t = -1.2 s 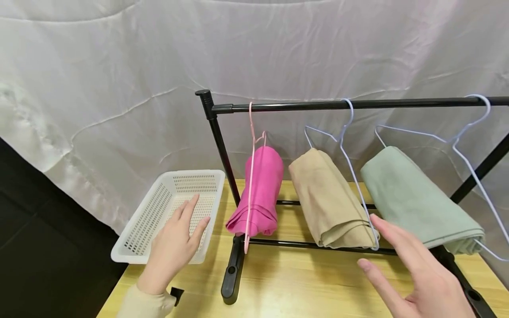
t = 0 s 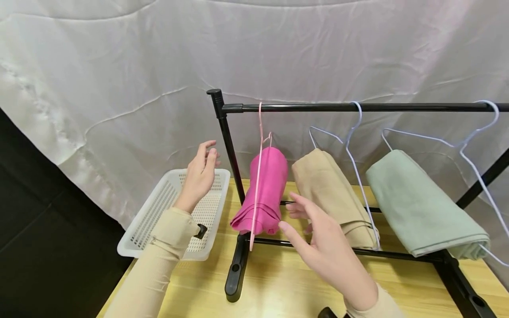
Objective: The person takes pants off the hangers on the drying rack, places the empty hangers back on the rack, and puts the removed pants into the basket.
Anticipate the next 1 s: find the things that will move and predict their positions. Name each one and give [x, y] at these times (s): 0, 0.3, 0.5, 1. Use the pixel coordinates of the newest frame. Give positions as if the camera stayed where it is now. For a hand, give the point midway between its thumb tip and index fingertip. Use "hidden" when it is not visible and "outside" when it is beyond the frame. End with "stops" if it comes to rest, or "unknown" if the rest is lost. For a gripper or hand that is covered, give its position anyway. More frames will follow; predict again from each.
left hand: [218, 145] [222, 140] [226, 138] [233, 136]
right hand: [285, 210] [270, 196] [264, 189] [253, 184]

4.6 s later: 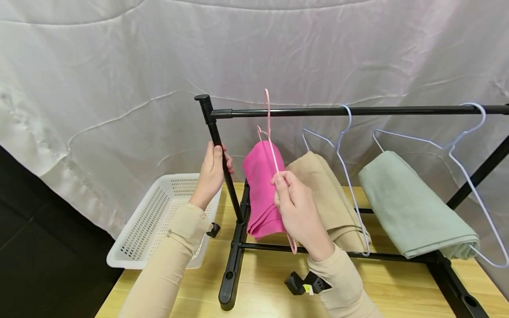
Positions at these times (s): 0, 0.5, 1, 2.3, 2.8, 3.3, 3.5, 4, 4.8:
pink pants: [262, 188] [266, 192] [271, 193] [278, 221] [275, 232] [273, 236] [271, 236] [266, 237] [261, 240]
pink hanger: [272, 150] [275, 153] [280, 153] [286, 177] [285, 186] [281, 191] [282, 192] [283, 195] [284, 197]
right hand: [275, 181] [278, 186] [284, 189] [295, 224] [298, 240] [296, 245] [296, 245] [296, 245] [292, 242]

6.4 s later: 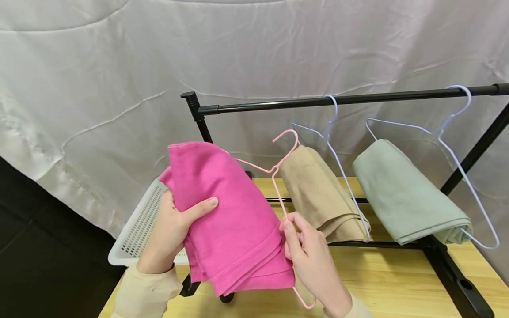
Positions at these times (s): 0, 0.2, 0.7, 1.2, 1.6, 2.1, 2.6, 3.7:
pink pants: [226, 221] [222, 219] [214, 224] [197, 228] [174, 232] [155, 215] [150, 200] [162, 191]
pink hanger: [276, 187] [275, 187] [274, 188] [272, 194] [270, 197] stops
left hand: [214, 192] [209, 191] [198, 196] [178, 203] [159, 203] [148, 190] [147, 180] [152, 167]

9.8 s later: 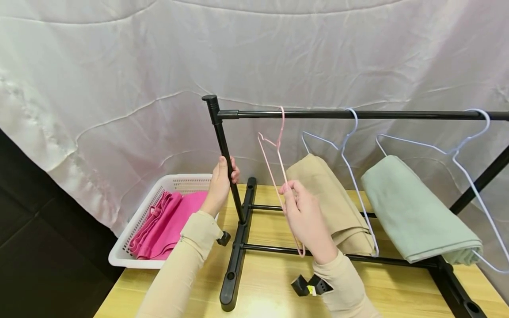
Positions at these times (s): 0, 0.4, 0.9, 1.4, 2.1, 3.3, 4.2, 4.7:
right hand: [282, 189] [279, 191] [278, 190] [275, 192] [283, 190] [299, 199] [344, 190] [362, 185]

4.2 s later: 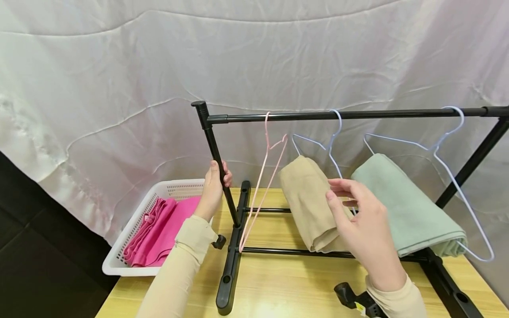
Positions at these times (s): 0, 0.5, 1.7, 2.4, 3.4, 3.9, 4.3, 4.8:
beige pants: [316, 204] [316, 204] [316, 204] [319, 206] [323, 204] [330, 201] [335, 210] [337, 222]
light blue hanger: [329, 153] [329, 153] [329, 153] [330, 154] [332, 148] [342, 145] [346, 151] [345, 163]
left hand: [221, 166] [222, 166] [221, 166] [222, 166] [222, 165] [222, 163] [220, 179] [259, 212]
right hand: [331, 188] [348, 183] [341, 194] [344, 195] [348, 190] [356, 191] [361, 199] [363, 214]

